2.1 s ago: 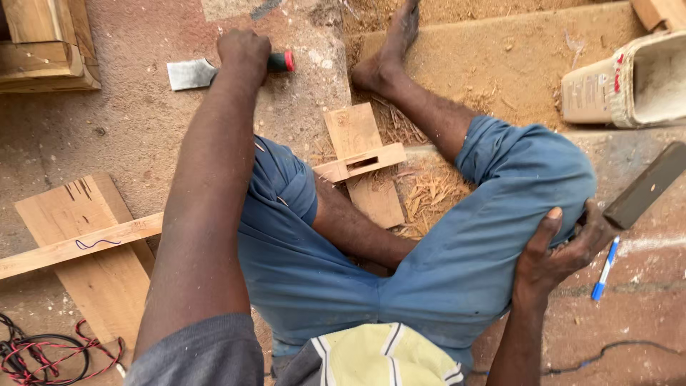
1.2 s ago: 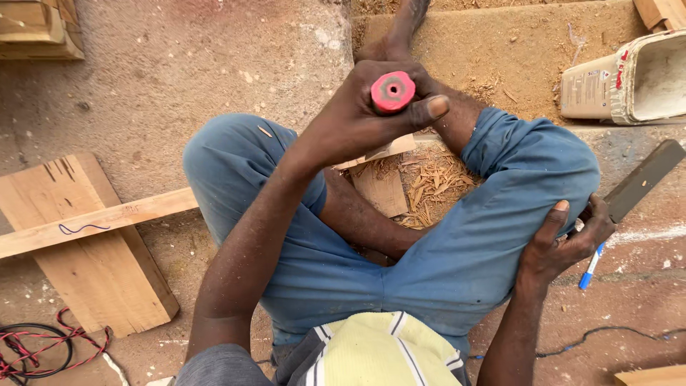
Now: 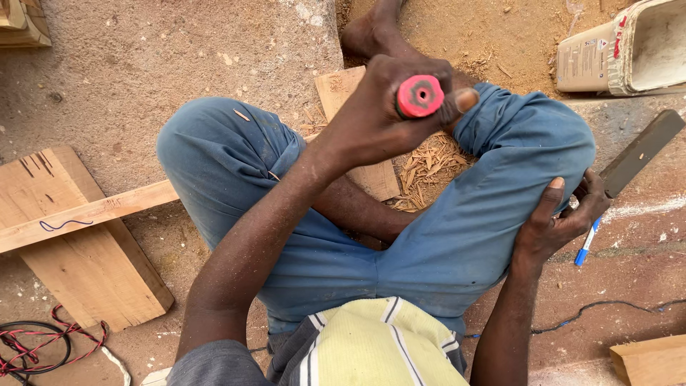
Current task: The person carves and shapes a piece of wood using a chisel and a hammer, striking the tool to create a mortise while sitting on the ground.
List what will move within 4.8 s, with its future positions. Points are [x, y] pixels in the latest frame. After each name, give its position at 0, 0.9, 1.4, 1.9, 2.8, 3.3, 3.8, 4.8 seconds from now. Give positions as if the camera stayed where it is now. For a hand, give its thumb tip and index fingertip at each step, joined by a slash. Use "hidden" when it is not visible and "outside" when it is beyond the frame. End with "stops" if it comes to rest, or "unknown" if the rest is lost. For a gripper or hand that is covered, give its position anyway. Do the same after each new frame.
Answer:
wide chisel with red and green handle: [418, 98] [379, 132] [367, 143] [379, 136] [257, 95] [392, 138] [330, 91] [590, 238]
left hand: [467, 100]/[429, 115] [394, 147]/[396, 116] [390, 144]/[390, 104] [425, 131]/[393, 136] [334, 105]/[324, 122] [429, 142]/[406, 138] [382, 99]/[362, 110] [355, 130]/[343, 108]
right hand: [557, 184]/[587, 171] [313, 151]/[310, 127] [323, 153]/[290, 93] [471, 83]/[401, 32] [523, 137]/[491, 128] [488, 162]/[486, 90] [428, 101]/[411, 62] [571, 239]/[562, 253]

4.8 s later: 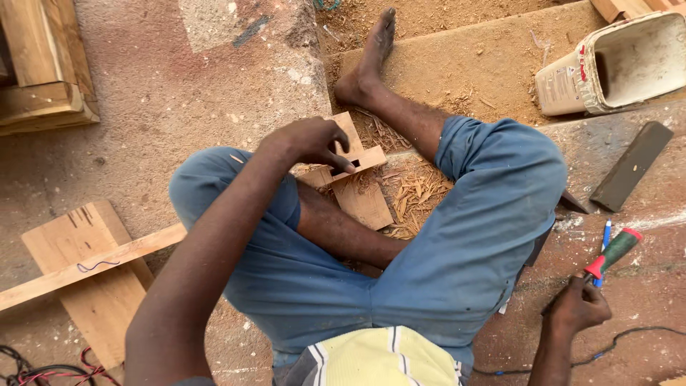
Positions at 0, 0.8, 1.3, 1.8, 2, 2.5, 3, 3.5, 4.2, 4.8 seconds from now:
wide chisel with red and green handle: [593, 270] [567, 265] stops
black-handled chisel with worn yellowish end: [538, 247] [526, 234] [527, 242] [522, 236] [522, 235] [538, 256] [407, 167] [308, 152] [312, 146] [299, 150]
claw hammer with wooden handle: [570, 202] [570, 202] [570, 202] [570, 202] [570, 202] [570, 202] [570, 202] [570, 202] [570, 202] [566, 275]
long wooden strip with mortise: [161, 239] [156, 235] [158, 223] [156, 226] [160, 221] [151, 228] stops
left hand: [348, 172]/[338, 154] [324, 182]/[319, 156] [323, 168]/[319, 148] [325, 176]/[319, 155] [327, 174]/[317, 152] [353, 171]/[328, 158] [398, 133]/[433, 116] [328, 125]/[323, 142] [344, 130]/[335, 145] [327, 129]/[316, 148]
right hand: [578, 274]/[570, 289] [504, 244]/[533, 243] [502, 243]/[534, 249] [505, 233]/[532, 238] [503, 233]/[530, 238] [527, 260]/[529, 262] [401, 201]/[425, 163] [535, 271]/[551, 264] [512, 255]/[497, 247] [522, 286]/[528, 292]

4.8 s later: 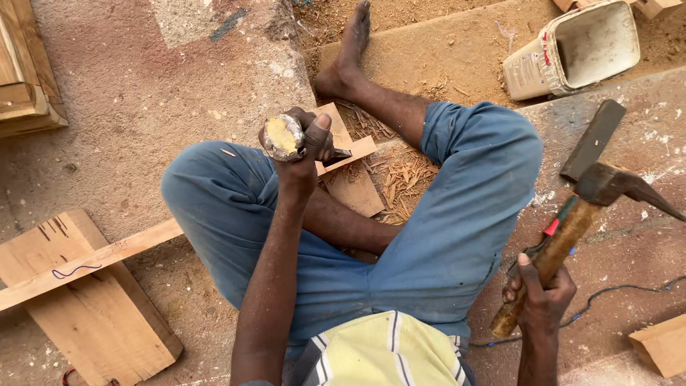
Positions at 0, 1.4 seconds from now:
claw hammer with wooden handle: [562, 242] [504, 221]
right hand: [521, 259]/[527, 264] [481, 248]/[490, 257]

